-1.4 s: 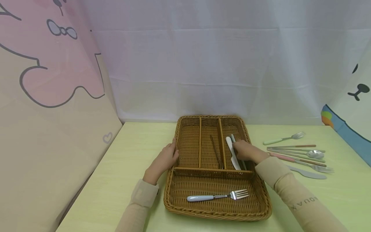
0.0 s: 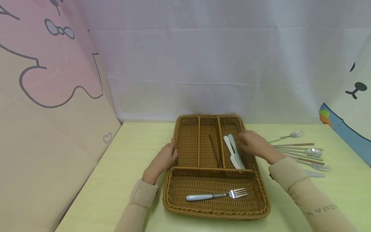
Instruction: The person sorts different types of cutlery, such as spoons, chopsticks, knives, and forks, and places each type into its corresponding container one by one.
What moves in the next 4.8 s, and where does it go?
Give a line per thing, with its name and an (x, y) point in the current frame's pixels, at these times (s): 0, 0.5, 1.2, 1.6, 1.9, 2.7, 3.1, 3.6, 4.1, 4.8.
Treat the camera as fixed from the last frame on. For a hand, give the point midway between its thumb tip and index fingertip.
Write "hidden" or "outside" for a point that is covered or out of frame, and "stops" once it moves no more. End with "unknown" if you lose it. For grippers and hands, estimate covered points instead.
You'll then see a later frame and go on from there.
gray knife: (310, 173) (310, 173) (310, 173) (310, 173) (294, 168) (293, 168) (291, 168) (284, 162) (276, 155) (261, 148)
right hand: (238, 142) (252, 143) (267, 158) (274, 162) (276, 163) (276, 164) (274, 161) (269, 151) (265, 145) (249, 137)

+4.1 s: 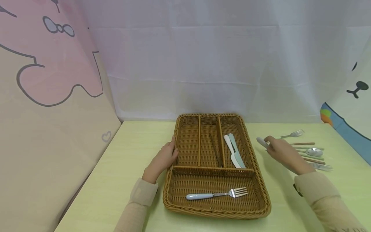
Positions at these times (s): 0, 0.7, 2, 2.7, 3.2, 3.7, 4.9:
gray knife: (279, 155) (263, 148) (240, 148) (236, 151) (234, 153) (232, 153) (228, 153)
right hand: (266, 144) (250, 136) (233, 144) (229, 148) (228, 151) (228, 152) (236, 144)

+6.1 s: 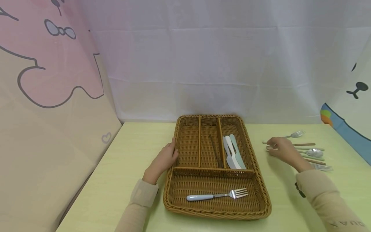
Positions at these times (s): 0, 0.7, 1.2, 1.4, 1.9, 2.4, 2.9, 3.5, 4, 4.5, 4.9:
pink-handled fork: (314, 166) (314, 166) (304, 163) (301, 163) (302, 163) (301, 162) (298, 160) (288, 155) (270, 155) (252, 160) (240, 166)
right hand: (267, 147) (277, 155) unknown

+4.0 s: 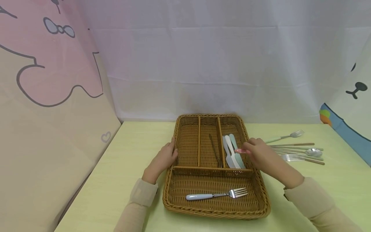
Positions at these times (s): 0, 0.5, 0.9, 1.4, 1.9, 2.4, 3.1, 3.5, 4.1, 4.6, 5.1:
pink-handled fork: (270, 155) (251, 160) (239, 166) (228, 175) (223, 183) (223, 187) stops
right hand: (245, 153) (229, 160) (218, 167) (206, 178) (202, 184) (202, 187) (202, 185) (213, 171) (230, 152) (251, 145) (269, 148)

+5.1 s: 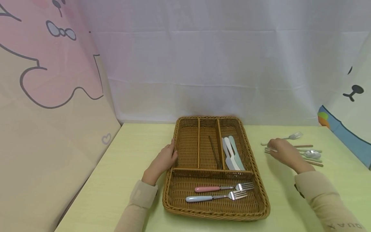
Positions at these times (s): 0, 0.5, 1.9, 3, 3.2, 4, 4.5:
metal chopstick with brown handle: (308, 162) (308, 162) (290, 157) (257, 144) (248, 142) (222, 145) (210, 146)
right hand: (268, 149) (283, 155) (285, 158) (258, 144) (247, 141) unknown

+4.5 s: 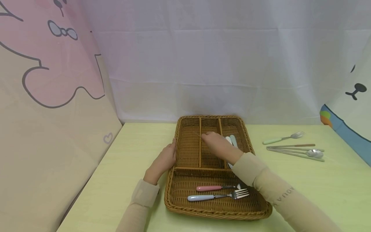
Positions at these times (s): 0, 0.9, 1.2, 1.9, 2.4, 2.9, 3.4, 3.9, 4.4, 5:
metal chopstick with brown handle: (212, 146) (201, 149) (199, 150) (195, 153) stops
right hand: (203, 142) (198, 148) (197, 150) (192, 156) (187, 161) (187, 159) (185, 162) (191, 159) (203, 149) (227, 139)

